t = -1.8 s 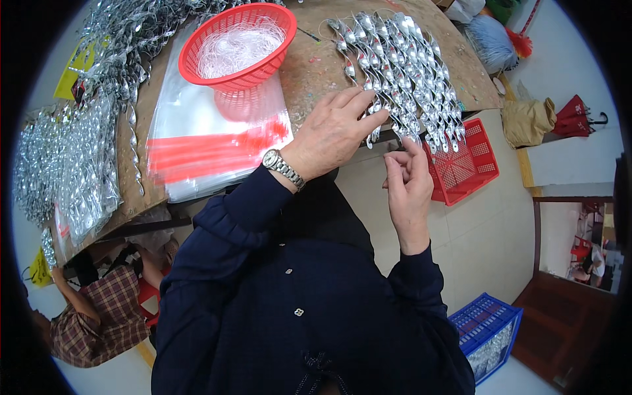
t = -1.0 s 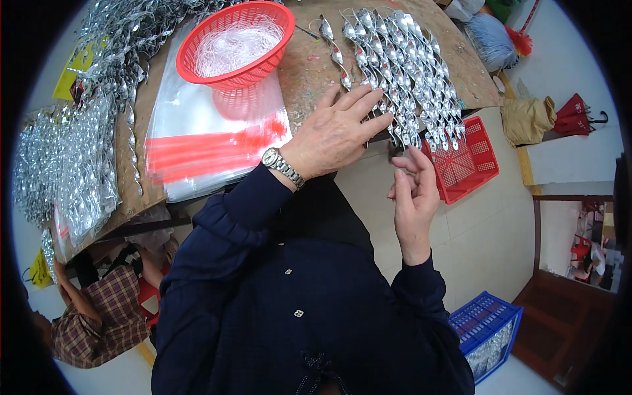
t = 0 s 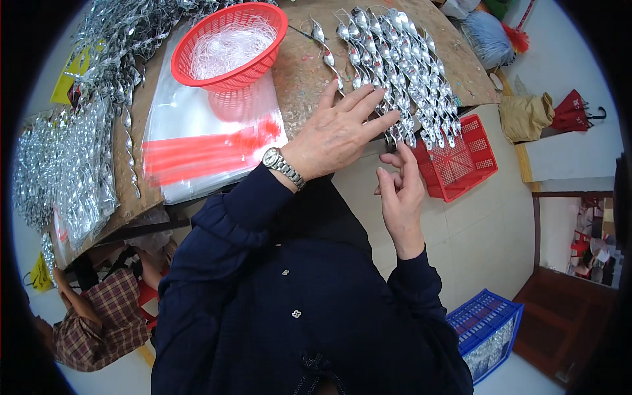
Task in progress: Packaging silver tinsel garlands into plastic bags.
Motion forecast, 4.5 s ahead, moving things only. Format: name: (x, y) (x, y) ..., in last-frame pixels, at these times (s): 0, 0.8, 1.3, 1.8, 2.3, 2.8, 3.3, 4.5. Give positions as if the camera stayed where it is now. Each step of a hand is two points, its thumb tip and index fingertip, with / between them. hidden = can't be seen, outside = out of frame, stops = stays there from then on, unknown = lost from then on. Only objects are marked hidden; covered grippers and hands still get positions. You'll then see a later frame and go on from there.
left hand: (367, 134)/(392, 113) (367, 136)/(393, 118) (373, 141)/(399, 123) (372, 143)/(400, 124) (374, 147)/(406, 123) (380, 150)/(412, 126) (385, 149)/(418, 126) (395, 154)/(429, 133)
right hand: (381, 172)/(398, 141) (388, 169)/(406, 140) (387, 170)/(406, 140) (392, 168)/(414, 140) (405, 171)/(425, 146) (408, 169)/(424, 145) (402, 169)/(416, 144) (410, 164)/(426, 141)

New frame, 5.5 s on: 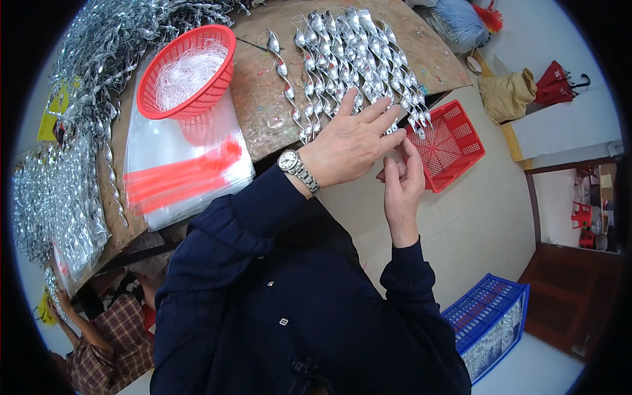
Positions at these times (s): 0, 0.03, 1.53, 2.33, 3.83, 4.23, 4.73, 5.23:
bunch of silver spiral tinsel strips: (359, 71) (359, 71) (356, 71) (340, 63) (317, 63) (318, 64) (296, 63) (299, 62)
left hand: (374, 152)/(402, 130) (374, 151)/(402, 130) (327, 116)/(306, 72) (331, 105)/(310, 74) (329, 117)/(310, 78) (331, 119)/(313, 80) (302, 134)/(302, 93) (193, 116)/(188, 89)
right hand: (388, 159)/(402, 138) (390, 159)/(403, 138) (417, 84)/(426, 81) (387, 67)/(398, 64) (364, 63)/(362, 37) (354, 70)/(355, 48) (346, 73)/(349, 54) (321, 74)/(332, 55)

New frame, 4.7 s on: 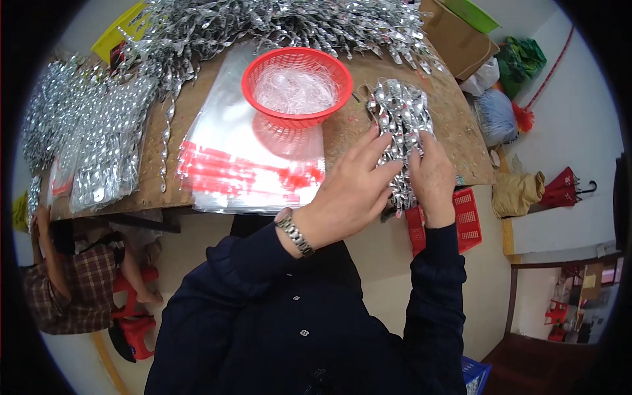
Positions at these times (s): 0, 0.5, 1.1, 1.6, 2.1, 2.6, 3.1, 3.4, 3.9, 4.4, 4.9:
round red basket of white strings: (296, 87) (296, 87) (204, 75) (174, 95) (181, 96) (183, 97) (184, 96) (193, 93) (209, 94) stops
clear plastic bag with red strip: hidden hidden hidden (252, 135) (258, 136) (259, 136) (264, 132) (309, 130) (372, 172) (368, 169) (423, 138)
left hand: (381, 187)/(397, 157) (286, 125)/(296, 101) (199, 112)/(196, 110) (178, 123)/(174, 118) (184, 124)/(182, 118) (186, 125)/(183, 119) (186, 122)/(184, 116) (197, 123)/(194, 117) (274, 187)/(278, 141) (302, 185)/(299, 182) outside
right hand: (416, 149)/(422, 134) (399, 143)/(411, 131) (339, 152)/(337, 124) (284, 162)/(284, 148) (290, 146)/(290, 143) (287, 150)/(290, 144) (320, 121)/(320, 119) (369, 106)/(368, 103) (432, 126)/(426, 126) (423, 116)/(416, 108) (516, 154)/(520, 130)

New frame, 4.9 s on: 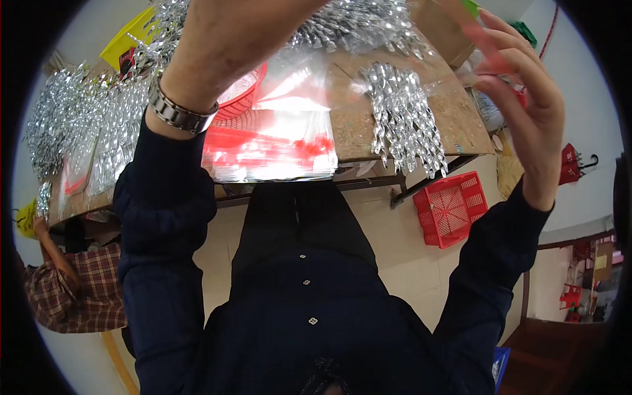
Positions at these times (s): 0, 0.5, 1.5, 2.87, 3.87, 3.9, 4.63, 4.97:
clear plastic bag with red strip: (395, 64) (455, 172) (394, 207) (395, 193) (390, 186) stops

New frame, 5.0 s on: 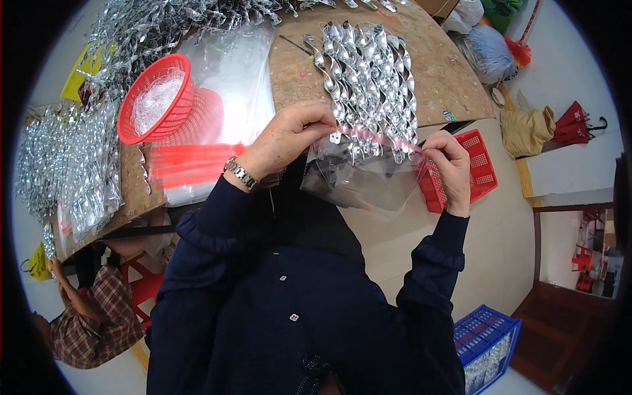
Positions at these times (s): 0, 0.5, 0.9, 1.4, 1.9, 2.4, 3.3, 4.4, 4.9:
clear plastic bag with red strip: (363, 171) (364, 172) (365, 170) (364, 172) (363, 171) (364, 168) (371, 157) (371, 157) (372, 152)
left hand: (330, 131)/(329, 133) (326, 133)/(328, 133) (327, 131)/(328, 130) (325, 131)/(329, 131) (324, 129)/(328, 130) (332, 115)/(329, 117) (332, 109)/(327, 111) (329, 120)/(327, 122) (324, 115)/(323, 114)
right hand: (425, 151)/(426, 150) (427, 158)/(429, 156) (428, 152)/(429, 151) (428, 154)/(427, 155) (427, 152)/(426, 152) (426, 138)/(424, 138) (427, 119)/(426, 121) (424, 119)/(424, 120) (423, 113)/(423, 116)

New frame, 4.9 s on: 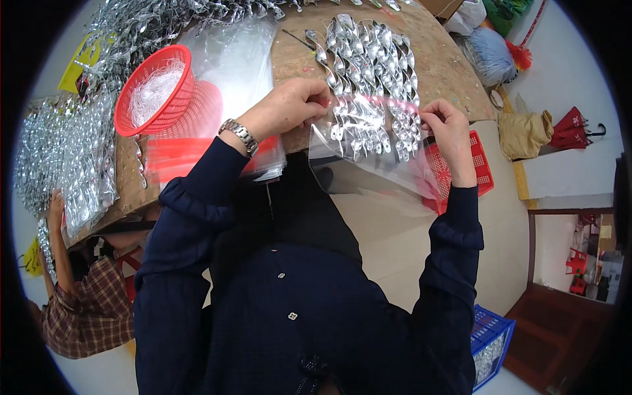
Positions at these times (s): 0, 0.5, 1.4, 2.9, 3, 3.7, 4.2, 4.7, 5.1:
bunch of silver spiral tinsel strips: (374, 85) (375, 83) (373, 73) (361, 55) (361, 54) (353, 36) (352, 32) stops
clear plastic bag with red strip: (371, 150) (375, 148) (379, 136) (370, 117) (370, 116) (366, 103) (367, 100) (364, 100) (360, 99)
left hand: (325, 111)/(324, 110) (327, 98)/(325, 94) (329, 90)/(328, 87) (330, 67)/(331, 65) (330, 64)/(329, 62) (318, 50)/(317, 51) (315, 37)/(315, 39) (312, 36)/(312, 38) (312, 28)/(311, 29)
right hand: (423, 113)/(423, 116) (425, 105)/(425, 108) (416, 88)/(419, 88) (404, 68)/(408, 67) (405, 67)/(408, 66) (397, 49)/(401, 51) (391, 41)/(396, 42) (387, 35)/(393, 39) (384, 35)/(387, 40)

